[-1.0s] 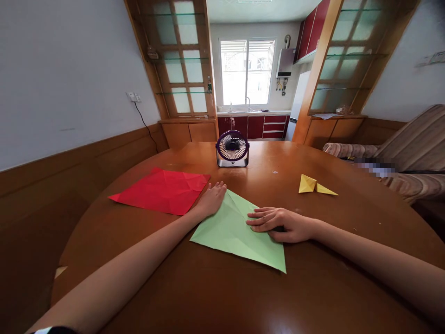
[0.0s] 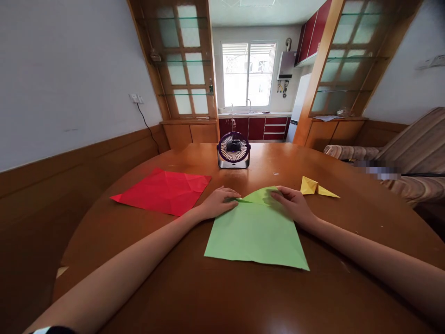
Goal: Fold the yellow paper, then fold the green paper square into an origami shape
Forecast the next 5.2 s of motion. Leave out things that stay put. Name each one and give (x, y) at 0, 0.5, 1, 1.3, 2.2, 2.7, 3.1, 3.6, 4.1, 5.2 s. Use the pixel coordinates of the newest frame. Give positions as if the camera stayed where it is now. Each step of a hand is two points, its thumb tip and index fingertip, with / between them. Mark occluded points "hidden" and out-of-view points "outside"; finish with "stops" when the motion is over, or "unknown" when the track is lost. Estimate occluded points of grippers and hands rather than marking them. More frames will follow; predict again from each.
green origami paper: (256, 229) (262, 229) (252, 221) (248, 214) (235, 189) stops
left hand: (238, 203)/(243, 198) (238, 195)/(237, 196) (225, 199)/(230, 198) (228, 209)/(231, 199) (232, 211)/(232, 198) (232, 208)/(233, 209) (228, 201)/(230, 200) (230, 201)/(229, 197) (225, 200)/(229, 191) (230, 198)/(217, 170)
right hand: (271, 194)/(266, 195) (272, 193)/(273, 175) (255, 212)/(250, 198) (255, 212)/(242, 196) (252, 211)/(244, 203) (254, 208)/(253, 209) (257, 204)/(254, 205) (259, 207)/(248, 204) (262, 201)/(254, 200) (260, 205)/(252, 206)

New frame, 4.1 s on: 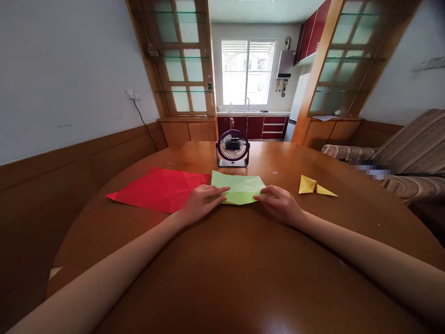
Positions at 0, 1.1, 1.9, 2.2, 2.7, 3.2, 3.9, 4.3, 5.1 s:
left hand: (225, 198)/(229, 189) (230, 196)/(218, 167) (219, 188)/(203, 176) (234, 198)/(226, 181) (236, 199)/(237, 197) (228, 192)/(229, 198) (223, 187)/(220, 194) (219, 189)/(214, 195) (213, 186)/(198, 169)
right hand: (262, 200)/(254, 199) (260, 203)/(252, 204) (260, 200)/(255, 202) (258, 204)/(251, 204) (255, 212)/(245, 212) (267, 197)/(255, 192) (264, 188)/(266, 177) (263, 190)/(265, 178) (258, 216)/(254, 220)

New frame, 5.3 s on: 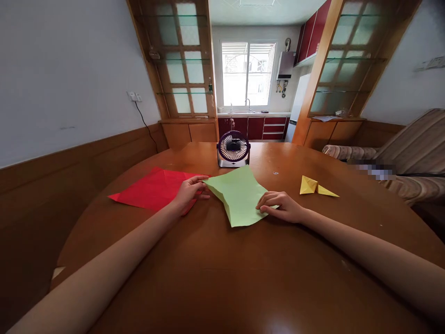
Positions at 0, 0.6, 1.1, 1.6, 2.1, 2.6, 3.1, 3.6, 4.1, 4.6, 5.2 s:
green origami paper: (241, 195) (243, 193) (243, 195) (240, 189) (236, 185) (238, 186) (253, 189) (250, 188) (241, 186) (239, 186) (238, 187)
left hand: (209, 185)/(209, 178) (205, 191)/(204, 190) (204, 191)/(202, 190) (206, 190)/(202, 184) (203, 186)/(202, 180) (225, 190)/(221, 183) (239, 206)/(244, 198) (235, 204)/(245, 198) (232, 202)/(238, 199) (229, 201)/(229, 198) (240, 209)/(244, 207)
right hand: (262, 210)/(262, 218) (266, 199)/(266, 208) (266, 200)/(265, 207) (264, 207)/(259, 208) (259, 204)/(256, 207) (253, 209)/(247, 210) (256, 205)/(250, 203) (257, 204)/(252, 200) (253, 212)/(247, 208) (256, 209)/(252, 212) (254, 210)/(256, 216)

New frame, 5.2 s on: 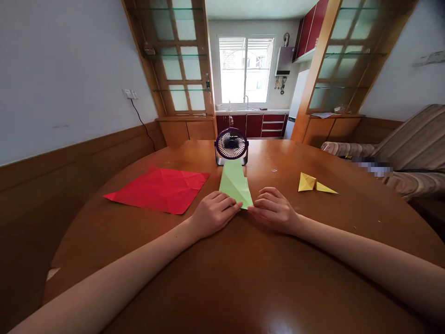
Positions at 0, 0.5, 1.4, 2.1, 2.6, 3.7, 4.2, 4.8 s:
green origami paper: (235, 185) (234, 185) (234, 186) (233, 187) (238, 187) (239, 186) (235, 185) (235, 194)
left hand: (238, 208)/(241, 205) (241, 211)/(244, 209) (227, 205)/(230, 205) (230, 207)/(231, 208) (226, 205)/(229, 204) (226, 202)/(228, 201) (218, 197)/(226, 195) (215, 186)/(212, 175)
right hand: (252, 208)/(254, 214) (250, 211)/(252, 215) (253, 208)/(253, 210) (252, 211)/(250, 213) (254, 211)/(255, 216) (253, 211)/(252, 215) (255, 204)/(248, 187) (254, 203)/(253, 205)

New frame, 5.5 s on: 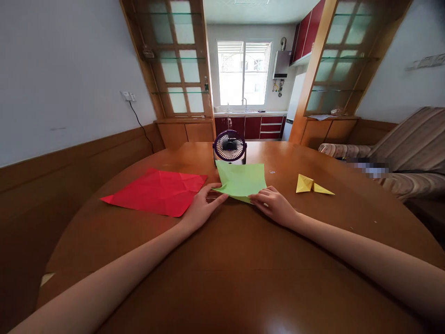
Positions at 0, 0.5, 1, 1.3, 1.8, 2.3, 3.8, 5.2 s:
green origami paper: (241, 180) (244, 180) (238, 180) (237, 181) (236, 183) (243, 189) (253, 191) (232, 190)
left hand: (225, 193)/(222, 186) (228, 200)/(226, 195) (222, 194)/(218, 194) (215, 193)/(213, 189) (213, 191)/(201, 176) (230, 200)/(226, 183) (237, 211)/(246, 200) (223, 204)/(233, 202)
right hand: (253, 201)/(248, 200) (253, 200)/(247, 196) (254, 200)/(247, 191) (257, 200)/(250, 197) (256, 206)/(246, 206) (252, 211)/(245, 211) (252, 206)/(249, 191) (252, 209)/(248, 210)

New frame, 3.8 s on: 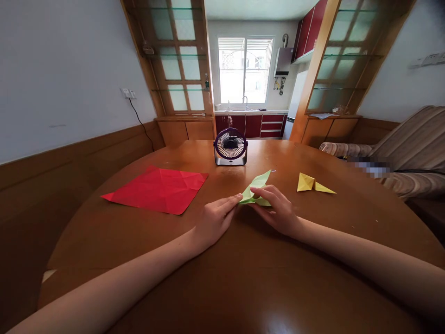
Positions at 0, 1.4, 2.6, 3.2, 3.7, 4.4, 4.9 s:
green origami paper: (255, 189) (233, 188) (228, 189) (232, 191) stops
left hand: (238, 209)/(248, 198) (224, 202)/(234, 200) (238, 212)/(243, 210) (220, 206)/(224, 207) (216, 190)/(216, 183) (217, 195)/(212, 189) (216, 191)/(215, 179)
right hand: (254, 204)/(251, 189) (254, 207)/(250, 208) (252, 211)/(252, 215) stops

